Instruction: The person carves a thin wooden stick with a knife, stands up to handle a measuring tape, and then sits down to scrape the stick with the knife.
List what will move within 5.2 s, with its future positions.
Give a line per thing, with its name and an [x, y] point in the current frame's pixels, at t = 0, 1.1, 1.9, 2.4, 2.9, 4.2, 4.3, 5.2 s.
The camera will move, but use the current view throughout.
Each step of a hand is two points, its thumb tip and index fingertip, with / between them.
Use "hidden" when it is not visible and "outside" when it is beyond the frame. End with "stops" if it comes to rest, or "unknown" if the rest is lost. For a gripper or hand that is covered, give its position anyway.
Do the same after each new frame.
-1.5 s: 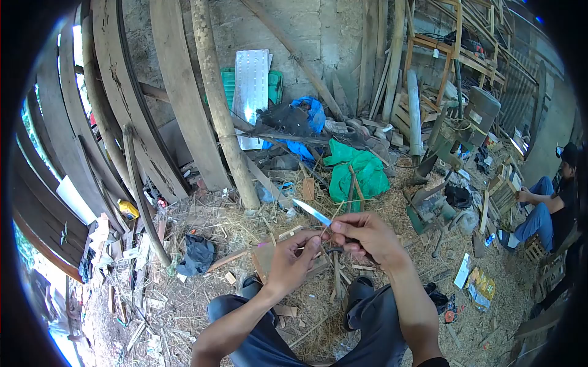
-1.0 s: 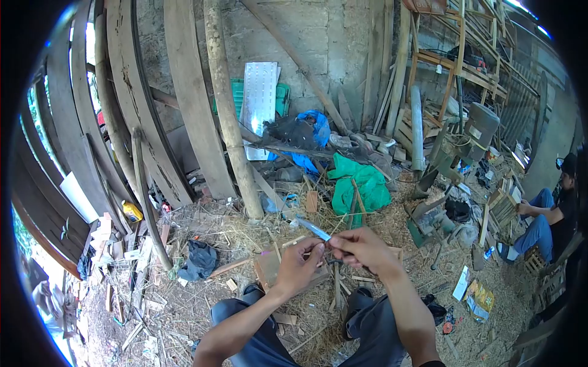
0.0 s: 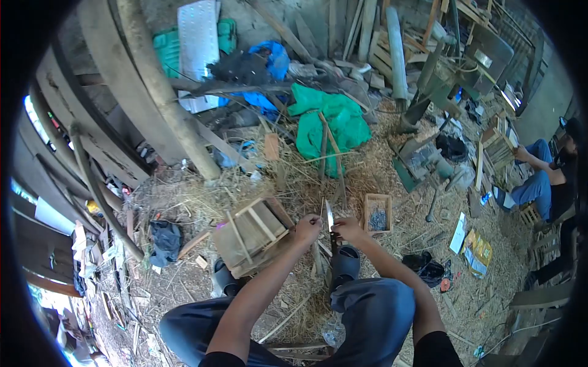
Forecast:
knife with dark handle: [332, 229] [297, 215] hidden hidden hidden hidden hidden hidden
purple measuring tape: [221, 224] [219, 223] [170, 138] hidden hidden hidden outside hidden
left hand: [321, 219]/[320, 218] [219, 227]/[221, 222] [172, 171]/[190, 151] unknown
right hand: [330, 229]/[329, 227] [223, 204]/[219, 200] [159, 194]/[187, 138] unknown

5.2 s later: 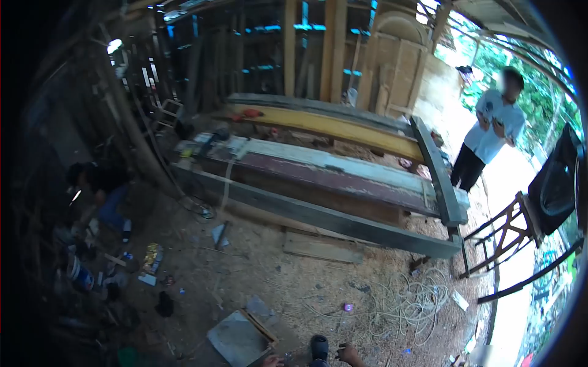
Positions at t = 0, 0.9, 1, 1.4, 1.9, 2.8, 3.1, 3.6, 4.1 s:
knife with dark handle: hidden hidden hidden hidden hidden [172, 359] [172, 360] [172, 360] [155, 366]
left hand: [278, 353]/[281, 355] outside outside outside outside [175, 359]/[176, 363] [182, 359]/[184, 360] [180, 364]/[178, 364] outside
right hand: [339, 352]/[340, 350] outside/[164, 365] [149, 362]/[149, 358] [125, 345]/[126, 344] outside [176, 358]/[175, 356] [175, 359]/[174, 357] [179, 359]/[173, 356] [158, 366]/[154, 362]

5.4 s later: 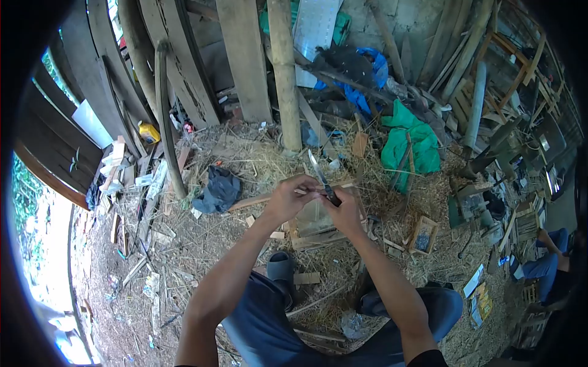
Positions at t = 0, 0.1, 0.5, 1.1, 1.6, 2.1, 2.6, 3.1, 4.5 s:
knife with dark handle: [324, 181] [324, 181] [340, 171] [346, 168] [387, 186] [373, 210] [375, 209] [412, 189] [380, 202]
flat thin wooden stick: [312, 190] [313, 193] [324, 191] [330, 190] [359, 175] [368, 196] [375, 191] [350, 178] [380, 191]
left hand: [314, 194]/[314, 184] [317, 196]/[317, 186] [319, 192]/[315, 186] [327, 173]/[324, 165] [352, 193]/[359, 191] [375, 216]/[380, 195] [373, 217]/[383, 214] [363, 201]/[370, 192] [387, 232]/[393, 215]
right hand: [320, 199]/[324, 196] [320, 198]/[325, 197] [337, 190]/[340, 187] [335, 198]/[343, 198] [392, 196]/[398, 198] [400, 202]/[401, 200] [396, 206]/[399, 207] [412, 196]/[411, 201] [405, 197]/[405, 198]

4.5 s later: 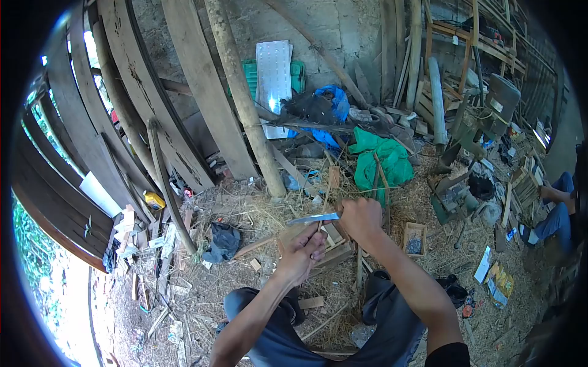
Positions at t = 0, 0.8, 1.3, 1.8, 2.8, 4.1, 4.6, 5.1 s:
knife with dark handle: [326, 217] [317, 226] [344, 204] [333, 214] [351, 185] [343, 204] [325, 217] [322, 217]
flat thin wooden stick: [323, 209] [321, 205] [319, 216] [330, 217] [328, 213] [303, 214] [310, 211] [311, 209]
left hand: [321, 235]/[329, 223] [317, 238]/[325, 231] [313, 244]/[320, 230] [318, 247]/[325, 228] [313, 241]/[320, 234] [276, 215]/[276, 209] [303, 232]/[310, 225] [300, 236]/[304, 226]
right hand: [345, 208]/[348, 209] [338, 218]/[341, 218] [355, 208]/[359, 209] [349, 212]/[351, 215] [333, 202]/[332, 203] [329, 219]/[331, 216] [333, 211]/[338, 212] [330, 219]/[338, 220]

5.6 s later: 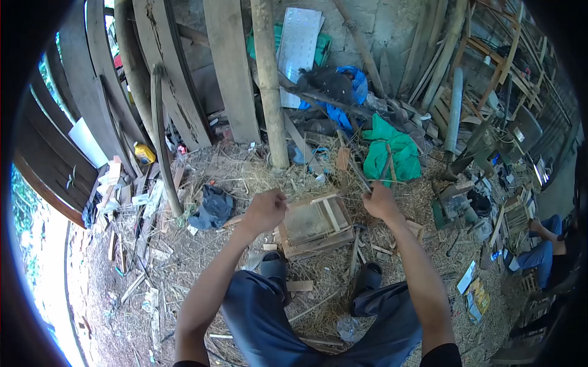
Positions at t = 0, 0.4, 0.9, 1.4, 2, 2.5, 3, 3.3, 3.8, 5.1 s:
knife with dark handle: [362, 178] [302, 212] [313, 199] [299, 201] [303, 199] [312, 203] [309, 210] [312, 207] [305, 215] [309, 206]
flat thin wooden stick: [292, 203] [292, 209] [300, 200] [298, 203] [296, 197] hidden hidden hidden [309, 201] [290, 195]
left hand: [283, 205]/[285, 206] [290, 209]/[285, 200] [298, 201]/[297, 197] [297, 205]/[296, 202] [292, 195]/[293, 191] [336, 174]/[338, 152] [340, 179]/[341, 161] [317, 188]/[317, 185] [307, 200]/[306, 198] [291, 194]/[288, 187]
right hand: [366, 192]/[371, 195] [298, 223]/[301, 220] [309, 209]/[311, 207] [304, 217]/[308, 217] [305, 217]/[310, 213] [310, 211]/[315, 210] [309, 214]/[314, 212] [314, 221]/[317, 215] [309, 225]/[312, 223] [300, 220]/[303, 221]

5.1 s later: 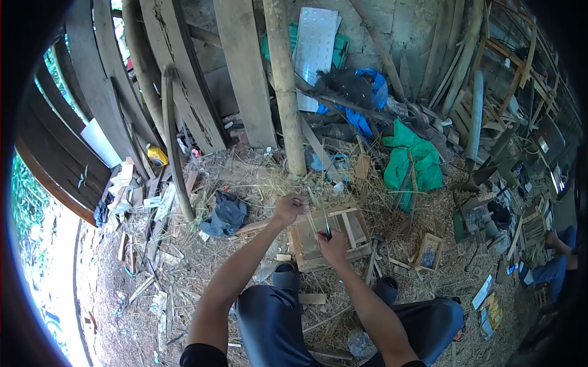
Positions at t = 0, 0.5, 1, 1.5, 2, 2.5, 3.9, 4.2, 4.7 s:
knife with dark handle: [326, 220] [354, 189] [427, 193] [382, 241] [419, 192] [451, 193] [373, 250] [381, 246] [389, 235]
flat thin wooden stick: [306, 207] [330, 204] [389, 204] [405, 203] [398, 226] [405, 231] [398, 225] stops
split-off thin wooden strip: [312, 226] [327, 238] stops
left hand: [307, 207]/[304, 199] [322, 206]/[323, 204] [384, 251]/[385, 242] [386, 255]/[387, 250] [382, 268]/[384, 262] [382, 268]/[386, 261] [375, 260]/[386, 246] [373, 258]/[385, 251] [374, 257]/[384, 239]
right hand: [316, 235]/[319, 236] [341, 202]/[342, 205] [413, 219]/[404, 221] [403, 233]/[405, 232] [438, 199]/[441, 199] [420, 216]/[408, 217] [389, 249]/[396, 245] [402, 226]/[405, 238] [403, 233]/[403, 234]

